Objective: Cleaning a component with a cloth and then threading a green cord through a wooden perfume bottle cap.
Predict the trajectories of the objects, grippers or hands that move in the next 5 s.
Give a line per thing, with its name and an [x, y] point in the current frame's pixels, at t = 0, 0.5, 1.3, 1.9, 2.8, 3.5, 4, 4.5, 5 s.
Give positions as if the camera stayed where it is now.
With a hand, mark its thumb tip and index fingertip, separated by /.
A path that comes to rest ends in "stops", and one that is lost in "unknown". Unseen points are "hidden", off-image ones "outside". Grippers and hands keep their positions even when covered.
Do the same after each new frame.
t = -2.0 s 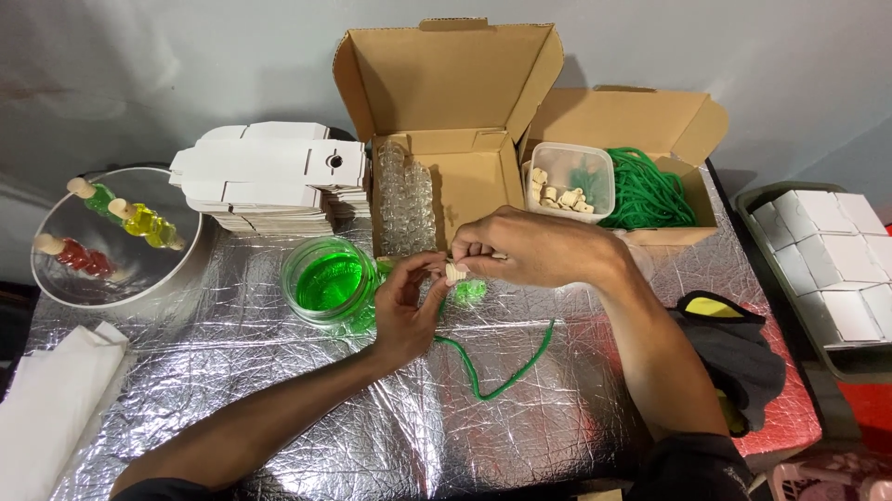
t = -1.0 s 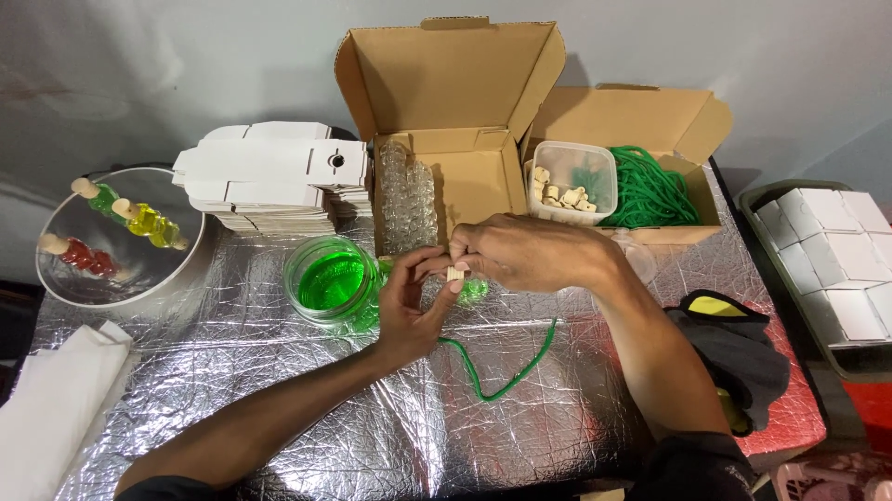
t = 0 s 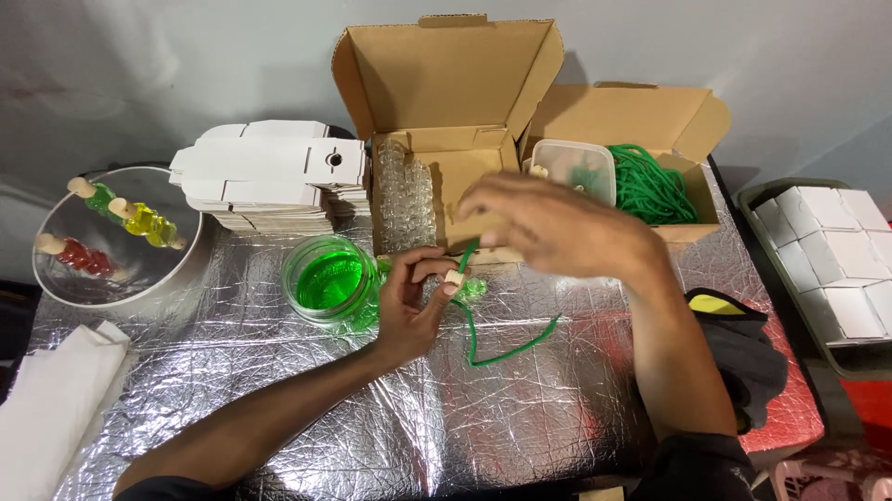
green cord: [472, 354] [477, 355] [475, 261] [457, 300] [490, 298] [463, 323] [472, 313] [483, 276] [494, 245]
wooden perfume bottle cap: [454, 278] [459, 287] [457, 286] [453, 277] [459, 289] [450, 278] [457, 285] [434, 268] [421, 259]
left hand: [456, 282]/[443, 250] [463, 290]/[448, 249] [462, 291]/[464, 273] [446, 281]/[450, 268] [457, 287]/[464, 278] [443, 280]/[455, 269] [455, 282]/[464, 274] [423, 266]/[441, 260] [414, 258]/[427, 244]
right hand: [507, 242]/[463, 218] [473, 271]/[463, 267] [537, 191]/[550, 198] [465, 340]/[497, 339] [465, 343]/[457, 361] [470, 293]/[463, 285] [473, 304]/[460, 292] [523, 285]/[502, 302] [571, 241]/[564, 230]

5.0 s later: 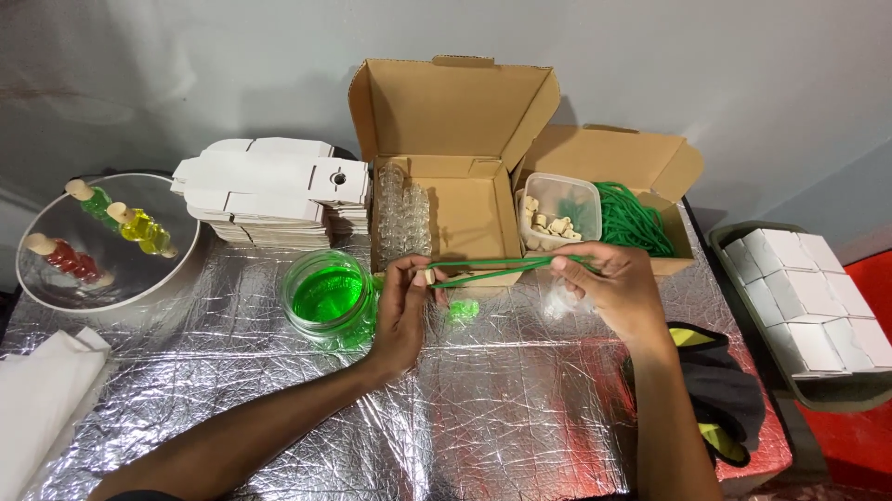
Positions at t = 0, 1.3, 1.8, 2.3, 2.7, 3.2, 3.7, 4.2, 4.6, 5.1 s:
green cord: [495, 267] [482, 326] [490, 327] [498, 328] [496, 331] [494, 334] [482, 339] [479, 339] [486, 341] [481, 273]
wooden perfume bottle cap: [425, 277] [489, 356] [492, 358] [497, 355] [497, 355] [497, 356] [497, 357] [497, 359] [499, 357] hidden
left hand: [418, 275]/[431, 263] [440, 296]/[455, 284] [454, 299]/[467, 288] [466, 314]/[473, 299] [470, 317]/[477, 304] [467, 308]/[480, 294] [463, 301]/[476, 287] [464, 302]/[474, 279] [463, 309]/[478, 305] [459, 311]/[469, 331]
right hand: [566, 267]/[560, 257] [478, 289]/[454, 277] [473, 296]/[457, 284] [476, 294]/[471, 301] [494, 284]/[468, 276] [472, 290]/[459, 285] [462, 290]/[452, 298] [458, 290]/[454, 298] [472, 298]/[462, 308] [531, 243]/[508, 238]

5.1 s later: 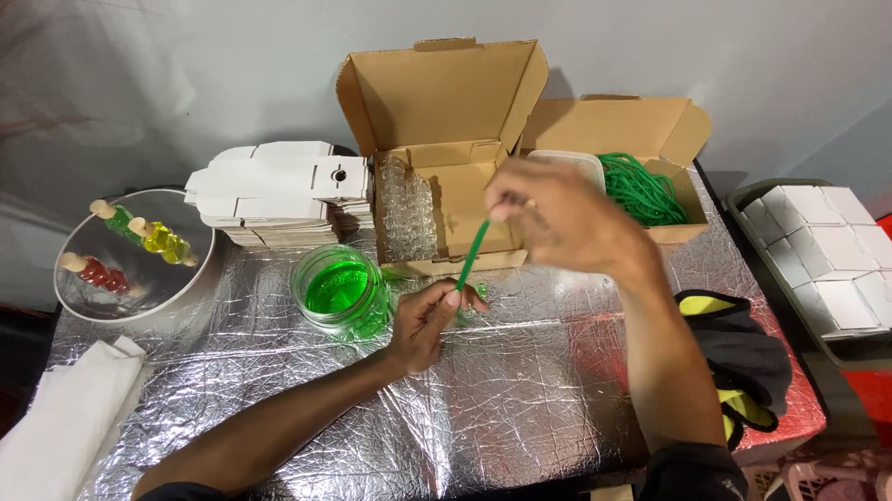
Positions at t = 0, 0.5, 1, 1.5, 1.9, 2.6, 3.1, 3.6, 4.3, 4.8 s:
green cord: [474, 252] [511, 277] [504, 335] [499, 316] [488, 325] [490, 294] [497, 260] [506, 241] [445, 321] [446, 321]
wooden perfume bottle cap: hidden hidden hidden hidden [453, 298] [445, 289] [433, 274] hidden hidden hidden
left hand: [456, 291]/[469, 310] [452, 291]/[471, 305] [478, 312]/[485, 325] [471, 309]/[492, 303] [460, 297]/[470, 278] [448, 290]/[433, 276] [434, 273]/[450, 271] [429, 273]/[446, 270] [444, 289]/[452, 273] [454, 291]/[456, 289]
right hand: [519, 218]/[495, 214] [573, 253]/[572, 264] [484, 320]/[486, 310] [520, 293]/[503, 304] [499, 301]/[497, 303] [486, 298]/[488, 307] [558, 251]/[560, 269] [589, 209]/[588, 238] [454, 290]/[448, 295] [469, 280]/[456, 280]

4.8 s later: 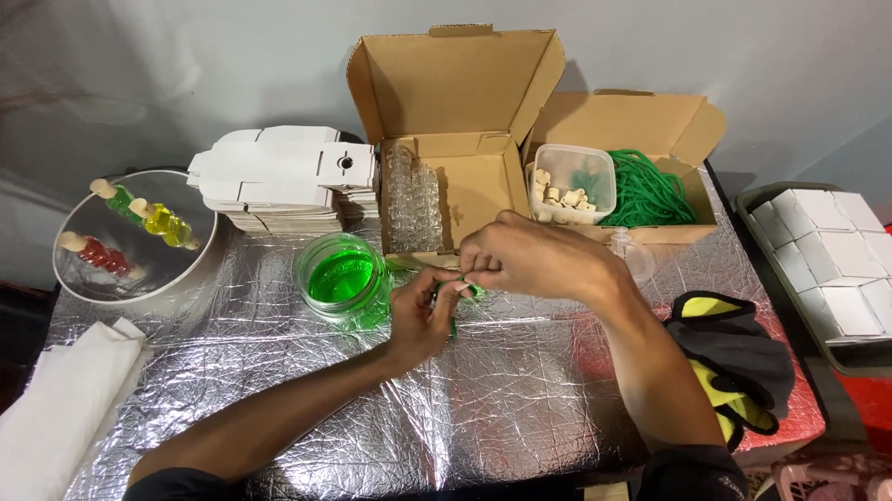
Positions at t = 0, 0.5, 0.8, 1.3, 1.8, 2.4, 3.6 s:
right hand: [478, 274]/[464, 274] [479, 273]/[468, 266] [480, 277]/[471, 274] [490, 279]/[480, 277] [477, 270]/[456, 274] [479, 273]/[473, 285] [563, 169]/[539, 170]

